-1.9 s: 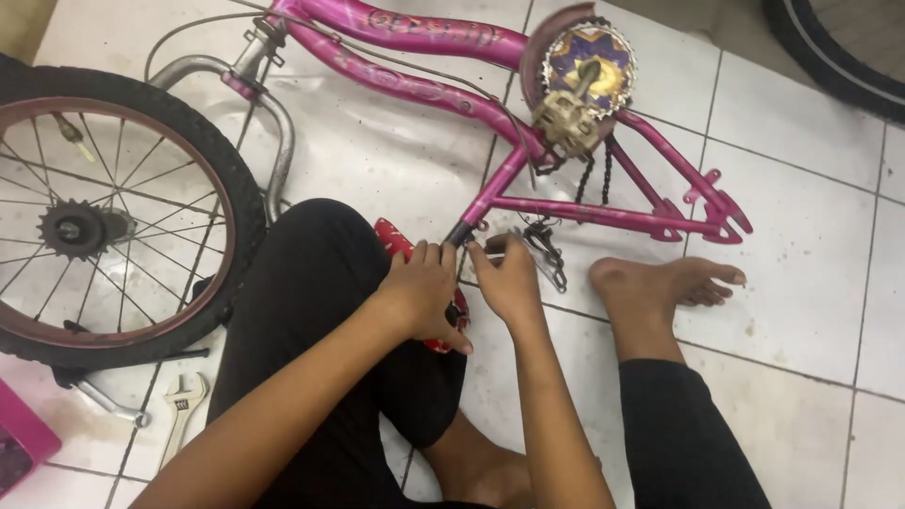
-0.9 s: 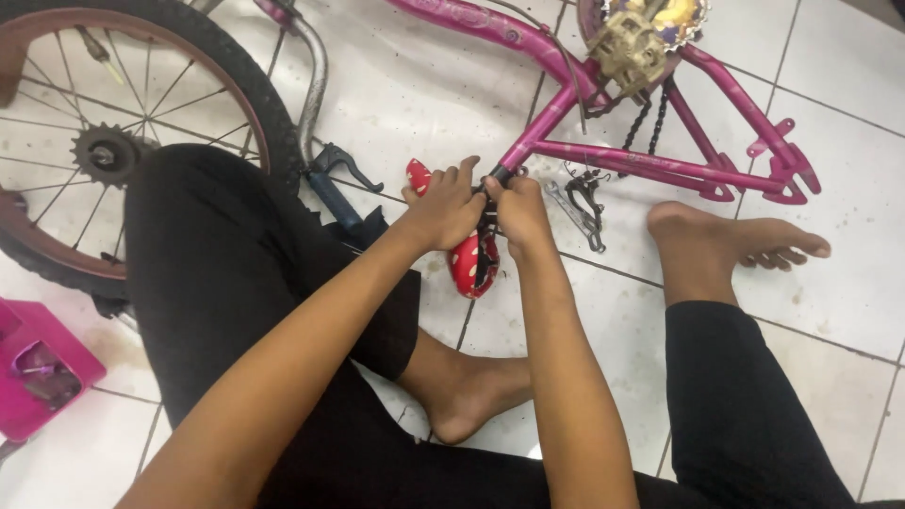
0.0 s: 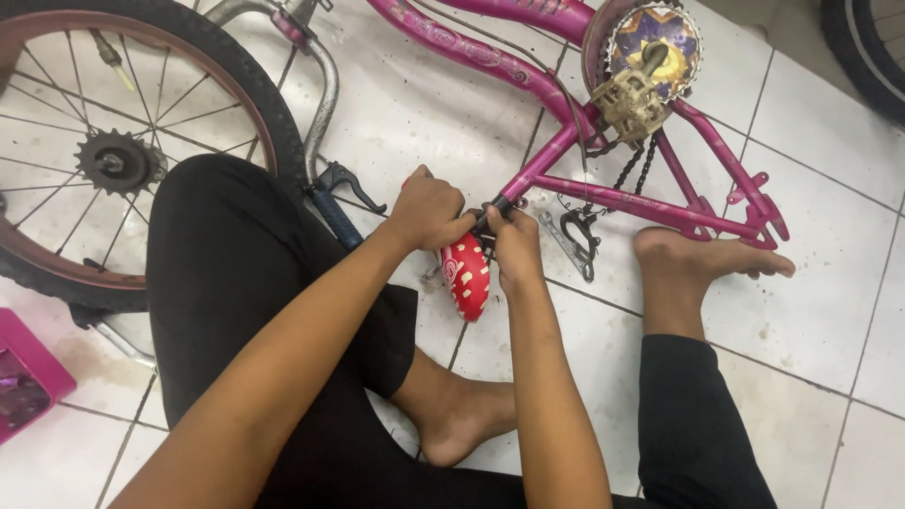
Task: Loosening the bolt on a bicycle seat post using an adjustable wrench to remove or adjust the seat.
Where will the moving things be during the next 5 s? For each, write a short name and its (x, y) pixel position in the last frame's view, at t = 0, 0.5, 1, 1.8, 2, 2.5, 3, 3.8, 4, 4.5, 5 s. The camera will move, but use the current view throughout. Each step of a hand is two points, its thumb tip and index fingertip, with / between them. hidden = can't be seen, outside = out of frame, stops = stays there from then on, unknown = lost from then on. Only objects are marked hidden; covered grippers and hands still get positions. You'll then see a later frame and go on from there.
red polka-dot bicycle seat: (457, 257) (461, 265) (456, 257) (470, 263) (474, 265) (465, 251) (463, 258) (473, 256) (477, 257) (472, 260) (460, 261)
pink bicycle frame: (571, 124) (576, 127) (571, 125) (582, 128) (581, 131) (566, 130) (568, 132) (573, 135) (575, 138) (567, 142) (562, 145)
small dark steel combination wrench: hidden hidden hidden (519, 262) (512, 252) (519, 266) (518, 283) (517, 261) (514, 282) (525, 267) (496, 284)
left hand: (471, 214)/(448, 224) (500, 243)/(450, 239) (484, 242)/(444, 239) (490, 233)/(447, 239) (490, 228)/(449, 241) (485, 229)/(465, 226) (463, 310)/(452, 257) (468, 311)/(455, 262) (467, 310)/(455, 259) (470, 310)/(457, 256) (466, 312)/(461, 255)
right hand: (493, 209)/(493, 207) (488, 203)/(490, 202) (483, 199)/(496, 179) (531, 245)/(536, 226) (516, 273)/(535, 258) (522, 290)/(525, 276) (530, 301)/(521, 294) (526, 272)/(519, 276) (519, 295)/(508, 303) (520, 290)/(519, 281) (544, 284)/(549, 256)

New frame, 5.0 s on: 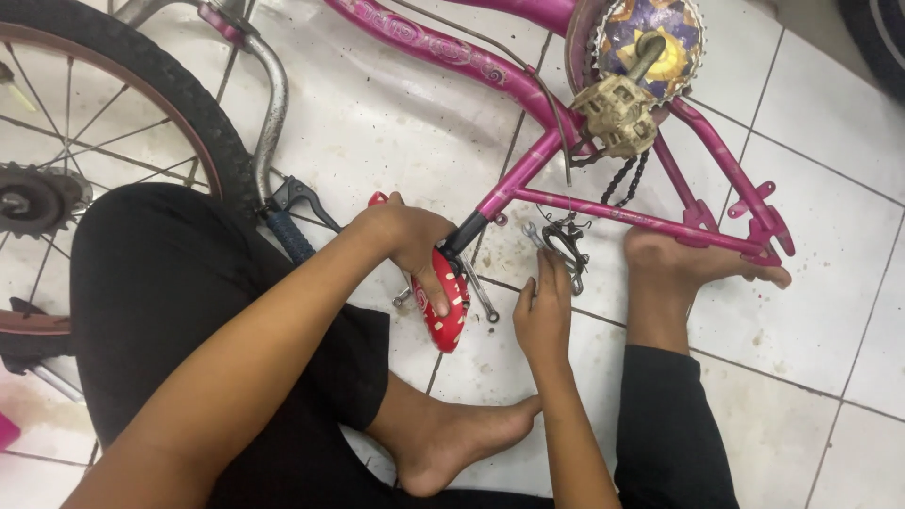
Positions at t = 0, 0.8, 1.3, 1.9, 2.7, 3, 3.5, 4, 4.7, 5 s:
red polka-dot bicycle seat: (436, 286) (421, 279) (248, 386) (248, 386) (441, 312) (443, 313) (443, 320) stops
small dark steel combination wrench: (479, 291) (479, 291) (479, 291) (479, 291) (479, 291) (482, 279) (480, 291) (495, 287) (522, 290) (508, 295)
small silver combination wrench: (546, 250) (499, 274) (506, 298) (515, 296) (534, 293) (541, 317) stops
left hand: (447, 326)/(443, 251) (439, 259)/(446, 191) (303, 124)/(265, 58) (412, 177)/(407, 124) (461, 250)/(435, 216) (442, 234)/(435, 207) (419, 252)/(450, 221) (422, 249)/(452, 222) (439, 245)/(453, 222) (453, 248)/(453, 230)
right hand: (533, 281)/(539, 249) (498, 272)/(502, 257) (336, 222)/(340, 191) (432, 225)/(420, 192) (502, 279)/(515, 264) (477, 285)/(489, 268) (474, 284)/(495, 283) (491, 282)/(500, 280) (522, 293)/(520, 285) (514, 302)/(509, 293)

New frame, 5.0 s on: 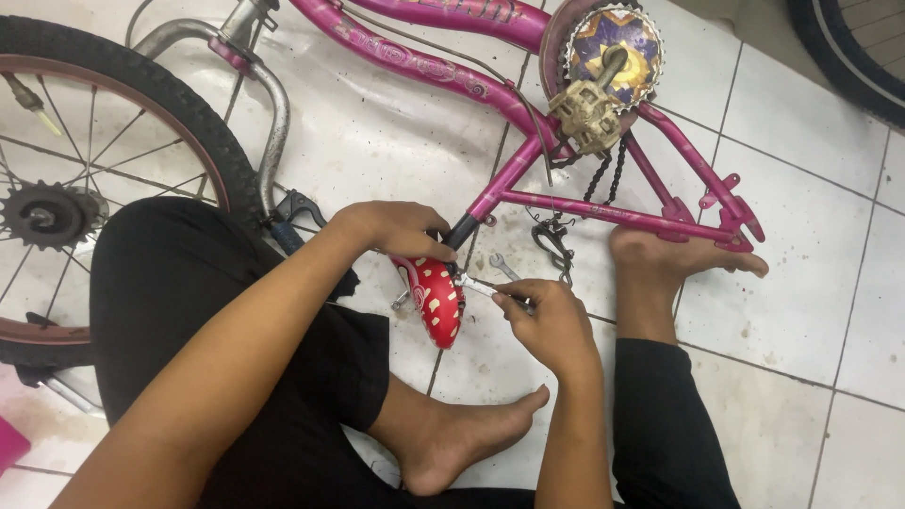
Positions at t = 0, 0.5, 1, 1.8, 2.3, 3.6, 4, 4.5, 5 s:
red polka-dot bicycle seat: (430, 286) (430, 286) (428, 285) (434, 288) (430, 287) (432, 287) (432, 286) (446, 296) (346, 340)
small dark steel combination wrench: (495, 290) (490, 283) (503, 282) (498, 272) (471, 276) (479, 265) (485, 258) hidden hidden
left hand: (443, 256)/(443, 243) (446, 258)/(442, 247) (450, 251)/(441, 247) (443, 247)/(436, 241) (442, 246)/(437, 237) (441, 242)/(437, 233) (440, 239)/(436, 230) (432, 233)/(445, 198) (149, 358)/(137, 285)
right hand: (503, 303)/(497, 296) (502, 288)/(495, 282) (512, 290)/(507, 295) (500, 298)/(504, 276) (466, 285)/(467, 239) (464, 275)/(471, 255) (476, 266)/(483, 245) (468, 248)/(466, 235) (196, 288)/(186, 280)

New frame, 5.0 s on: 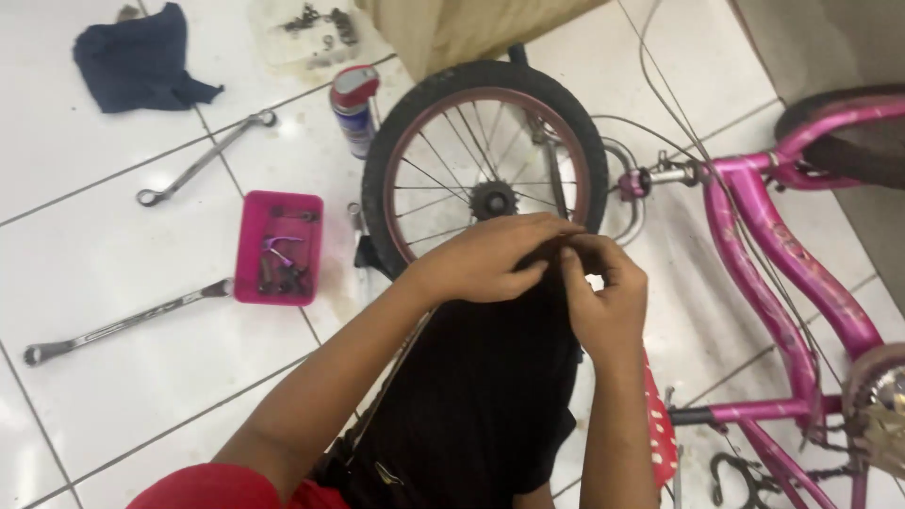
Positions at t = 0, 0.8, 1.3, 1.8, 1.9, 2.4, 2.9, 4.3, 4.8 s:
adjustable wrench: hidden (391, 320) (371, 298) (355, 303) (347, 306) (316, 324) (318, 294) (725, 429) (716, 447)
small dark steel combination wrench: hidden (361, 231) (360, 262) (341, 268) (344, 268) (359, 260) hidden hidden hidden
silver offset ring wrench: (356, 226) (363, 235) (358, 221) (347, 210) stops
left hand: (539, 269)/(578, 231) (377, 328)/(385, 304) (346, 330)/(354, 296) (350, 326)/(355, 308) (343, 323)/(349, 310) (330, 333)/(323, 298) (341, 288)/(335, 241) (785, 434)/(787, 434) (734, 422)/(742, 405)
right hand: (568, 253)/(567, 244) (362, 230)/(357, 222) (356, 260)/(369, 251) (330, 272)/(335, 263) (332, 269)/(340, 267) (353, 257)/(354, 250) (352, 261)/(342, 245) (754, 428)/(732, 415) (729, 430)/(708, 421)

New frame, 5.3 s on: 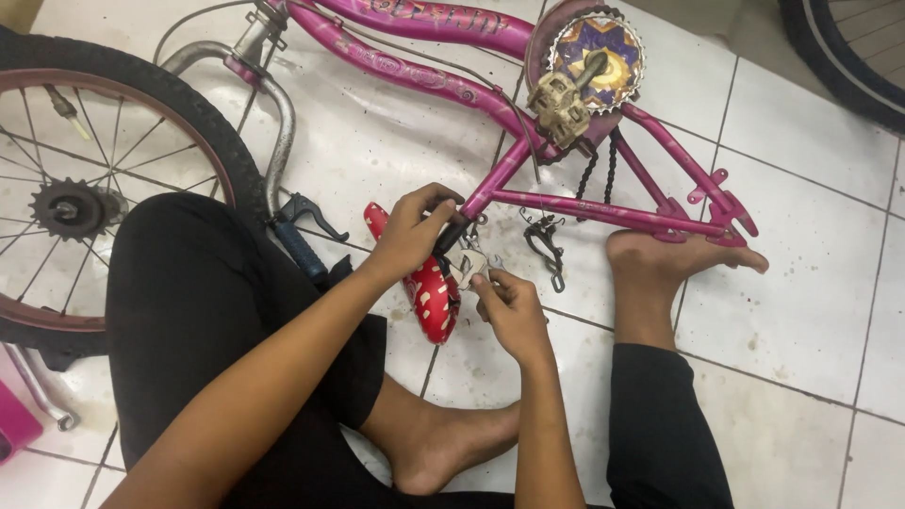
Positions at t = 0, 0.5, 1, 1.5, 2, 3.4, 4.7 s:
adjustable wrench: (488, 290) (485, 301) (491, 299) (497, 289) (500, 286) (490, 304) (478, 306)
right hand: (477, 281)/(472, 285) (456, 291)/(460, 296) (462, 283)/(464, 285) (463, 279)/(468, 273) (464, 278)/(472, 273) (459, 290)/(466, 281) (467, 311)/(464, 281)

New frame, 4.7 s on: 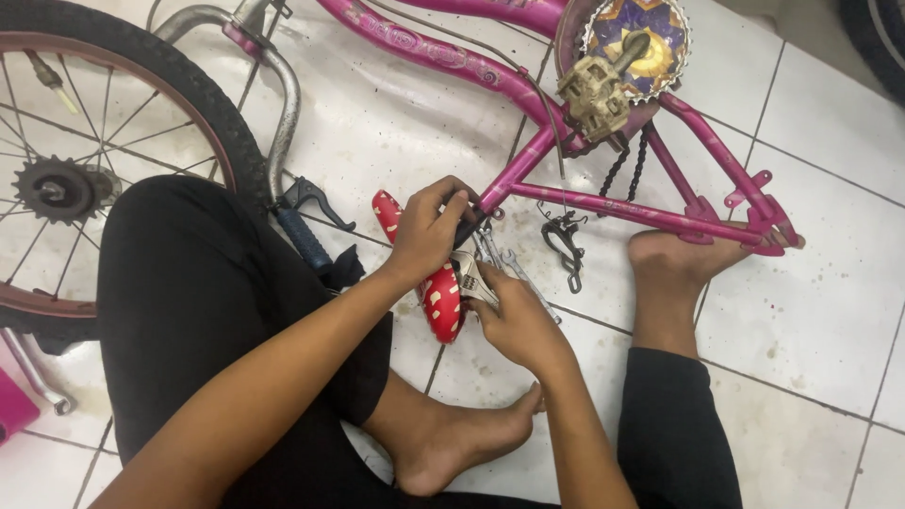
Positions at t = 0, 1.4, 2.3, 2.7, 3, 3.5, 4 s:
adjustable wrench: (492, 300) (519, 245) (517, 247) (573, 252) (502, 309) stops
left hand: (464, 197)/(480, 205) (467, 195)/(449, 225) (469, 196)/(449, 227) (467, 213)/(452, 212) (435, 289)/(422, 246) (405, 306)/(417, 258) (406, 308)/(416, 259)
right hand: (480, 305)/(478, 271) (508, 263)/(508, 236) (486, 270)/(502, 253) (539, 260)/(568, 251) (490, 305)/(499, 313) (485, 297)/(504, 307) (483, 298)/(505, 303)

